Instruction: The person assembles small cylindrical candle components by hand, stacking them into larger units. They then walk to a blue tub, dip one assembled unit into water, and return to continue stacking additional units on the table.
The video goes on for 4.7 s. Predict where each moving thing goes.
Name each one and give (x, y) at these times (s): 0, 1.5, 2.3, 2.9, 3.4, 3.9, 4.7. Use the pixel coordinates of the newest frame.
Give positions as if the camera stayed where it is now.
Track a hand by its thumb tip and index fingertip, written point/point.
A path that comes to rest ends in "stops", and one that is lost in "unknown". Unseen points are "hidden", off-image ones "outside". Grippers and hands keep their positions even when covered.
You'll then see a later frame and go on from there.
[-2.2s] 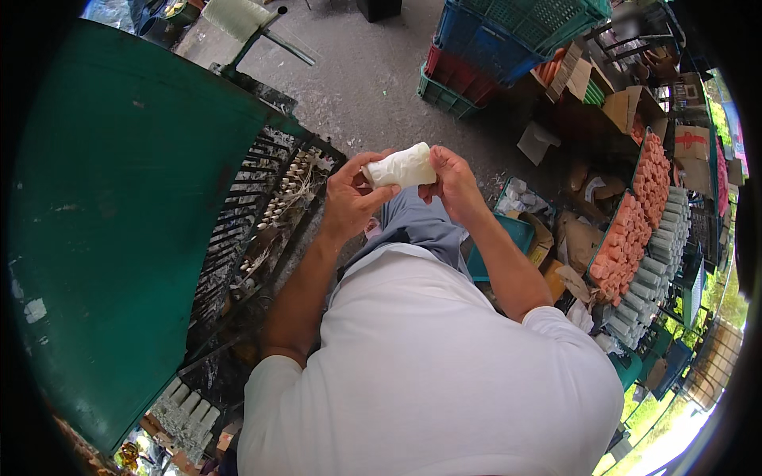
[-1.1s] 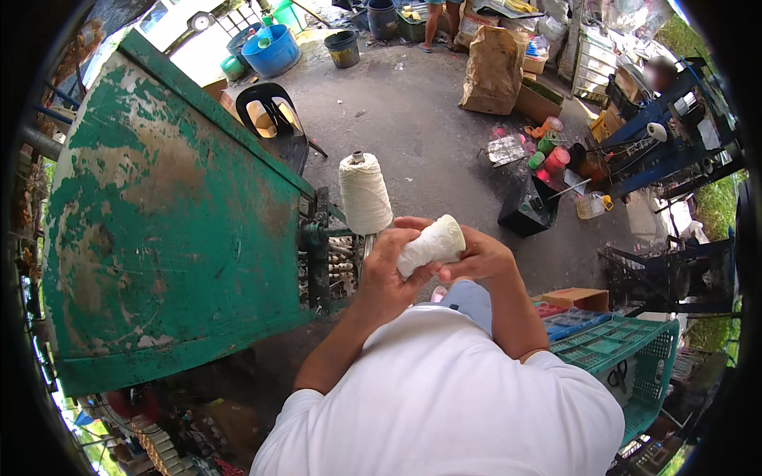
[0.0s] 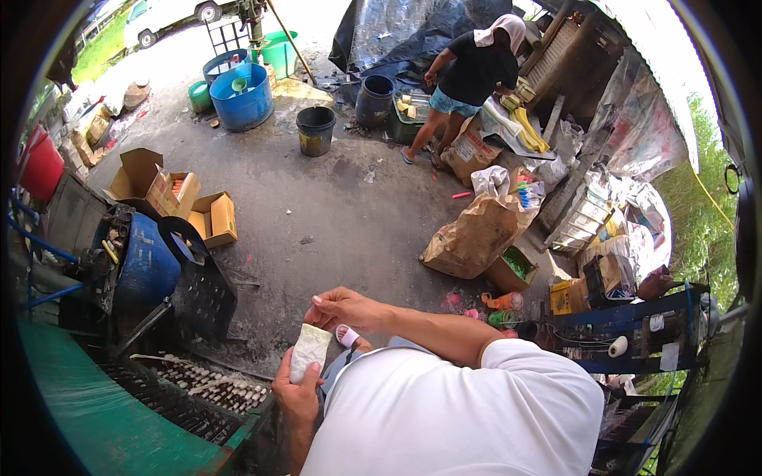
white flexible candle mold: (310, 352) (210, 73) (236, 91) (238, 94) (240, 96) (243, 109) (241, 107)
left hand: (316, 361)/(300, 345) (211, 71)/(208, 76) (237, 89)/(234, 93) (243, 114)/(241, 119) (240, 94)/(239, 98) (241, 109)/(241, 111) (240, 104)/(241, 105)
right hand: (313, 300)/(311, 321) (246, 62)/(242, 65) (237, 88)/(239, 92) (246, 106)/(243, 109) (253, 98)/(255, 103) (257, 105)/(259, 110) (244, 106)/(245, 111)

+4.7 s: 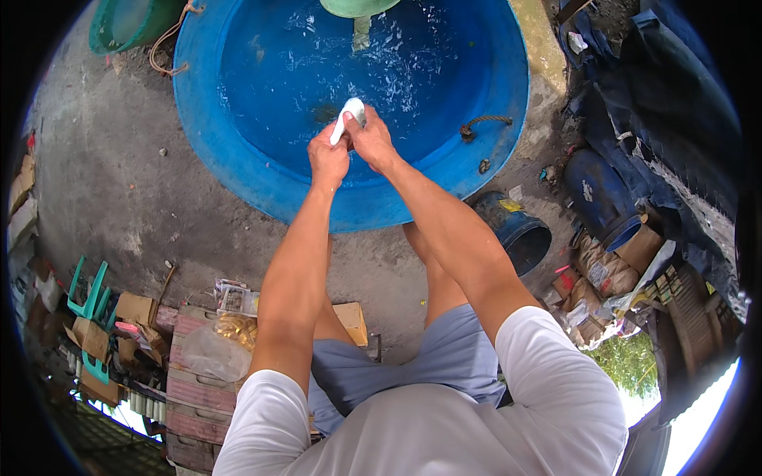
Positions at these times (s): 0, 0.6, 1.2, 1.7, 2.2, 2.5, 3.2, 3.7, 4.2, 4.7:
white flexible candle mold: (348, 119) (374, 127) (360, 129) (354, 131) (355, 133) (349, 130) (356, 147) (352, 244) outside outside
left hand: (350, 133)/(350, 117) (360, 123)/(358, 126) (353, 116)/(344, 113) (344, 131)/(336, 132) (346, 129)/(336, 121) (364, 131)/(353, 124) (362, 154)/(353, 139) (345, 273)/(346, 251) outside outside
right hand: (358, 113)/(360, 114) (379, 115)/(372, 127) (365, 123)/(370, 126) (404, 107)/(406, 104) (383, 121)/(392, 121) (367, 114)/(371, 128) (367, 136)/(386, 112) (355, 219)/(358, 195) (531, 411)/(552, 283) unknown

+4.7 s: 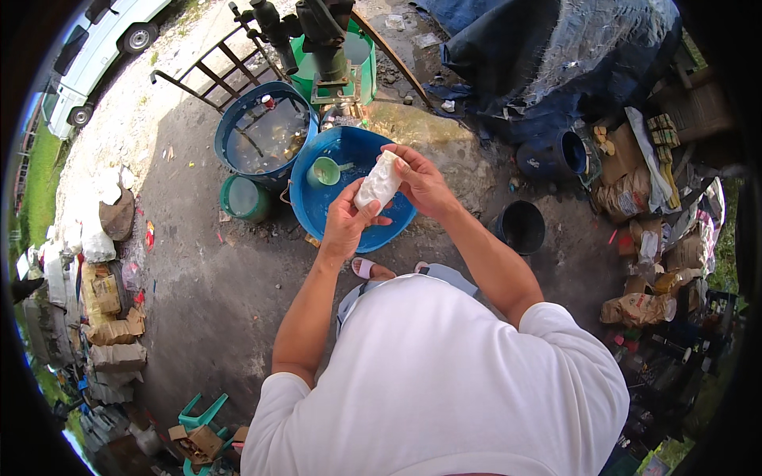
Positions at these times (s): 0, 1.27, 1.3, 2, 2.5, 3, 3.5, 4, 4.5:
white flexible candle mold: (380, 182) (522, 270) (528, 272) (592, 332) (618, 360) (650, 358) (649, 384) (640, 399) (649, 397)
left hand: (382, 204)/(373, 178) (511, 282)/(521, 268) (516, 294)/(529, 279) (531, 263)/(529, 248) (612, 359)/(629, 354) (649, 357)/(651, 355) (652, 383)/(649, 384) (644, 399)/(645, 397) (650, 397)/(649, 398)
right hand: (397, 157)/(383, 148) (524, 269)/(519, 257) (531, 264)/(527, 252) (479, 387)/(483, 387) (621, 359)/(620, 350) (649, 361)/(649, 357) (649, 387)/(647, 385) (638, 398)/(635, 404) (649, 407)/(647, 404)

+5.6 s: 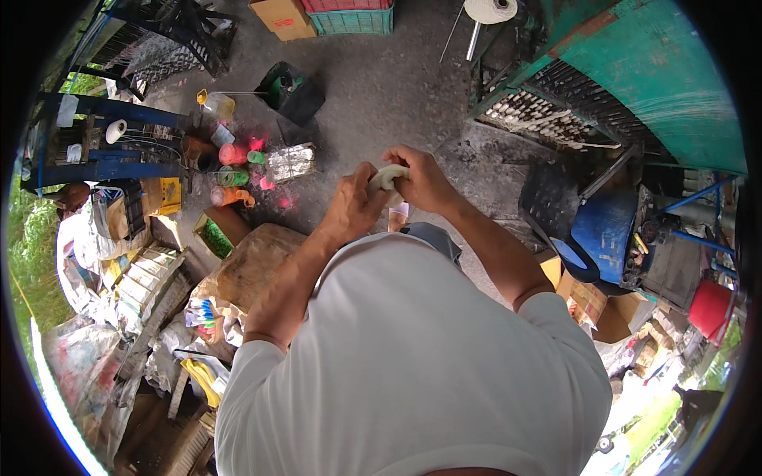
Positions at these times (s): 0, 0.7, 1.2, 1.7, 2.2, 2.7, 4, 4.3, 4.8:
white flexible candle mold: (387, 180) (343, 91) (288, 35) outside outside outside (553, 21) (564, 24) outside
left hand: (381, 191)/(378, 182) (333, 128)/(322, 110) (311, 53)/(296, 36) (351, 3)/outside (321, 22)/(316, 21) (296, 52)/(294, 55) outside outside outside
right hand: (392, 179)/(386, 159) (369, 100)/(362, 79) (357, 93)/(355, 96) outside outside outside (548, 24)/(546, 29) (557, 25)/(556, 32) outside

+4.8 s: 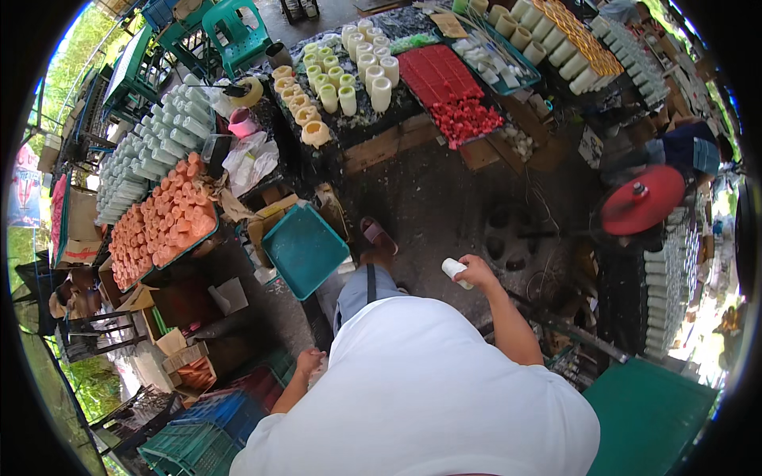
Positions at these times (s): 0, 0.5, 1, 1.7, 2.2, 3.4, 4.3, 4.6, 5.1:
white flexible candle mold: (457, 273) (399, 73) (336, 41) stops
white flexible candle mold: (348, 100) (348, 100) (348, 100) (348, 100) (350, 110) (362, 150) (346, 93) (344, 90) (347, 82)
left hand: (325, 353)/(320, 356) (325, 279)/(323, 282) (366, 303)/(363, 309) (336, 237)/(327, 243) (355, 138)/(345, 137) (345, 146)/(348, 149) (362, 99)/(330, 88) (360, 92)/(329, 86) (362, 87)/(337, 80)
right hand: (455, 278)/(460, 262) (409, 84)/(408, 67) (341, 40)/(331, 37) (356, 80)/(350, 74) (360, 115)/(351, 102) (365, 138)/(368, 143) (350, 86)/(345, 82) (356, 98)/(342, 75) (353, 90)/(352, 67)

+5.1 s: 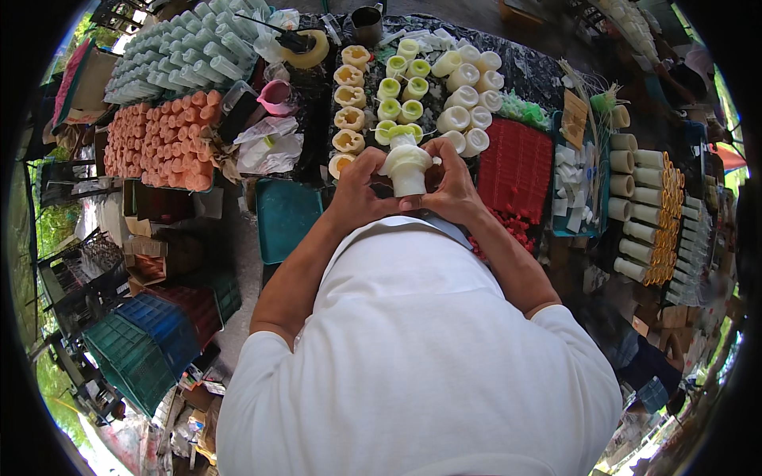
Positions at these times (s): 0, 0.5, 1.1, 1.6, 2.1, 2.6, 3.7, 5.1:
white flexible candle mold: (406, 170) (419, 160) (411, 164) (415, 170) (409, 168) (415, 172) (399, 174) (418, 182)
white figurine candle with green base: (402, 136) (423, 125) (411, 132) (409, 138) (405, 137) (407, 134) (369, 138) (276, 155)
left hand: (414, 202)/(394, 168) (415, 196)/(392, 157) (414, 198)/(397, 148) (412, 194)/(395, 176) (408, 189)/(394, 156) (405, 187)/(400, 176) (362, 141)/(379, 135) (277, 154)/(278, 172)
right hand: (400, 205)/(426, 155) (403, 195)/(432, 147) (410, 204)/(421, 159) (409, 195)/(432, 178) (410, 186)/(423, 159) (420, 176)/(430, 161) (408, 181)/(400, 172) (411, 190)/(412, 164)

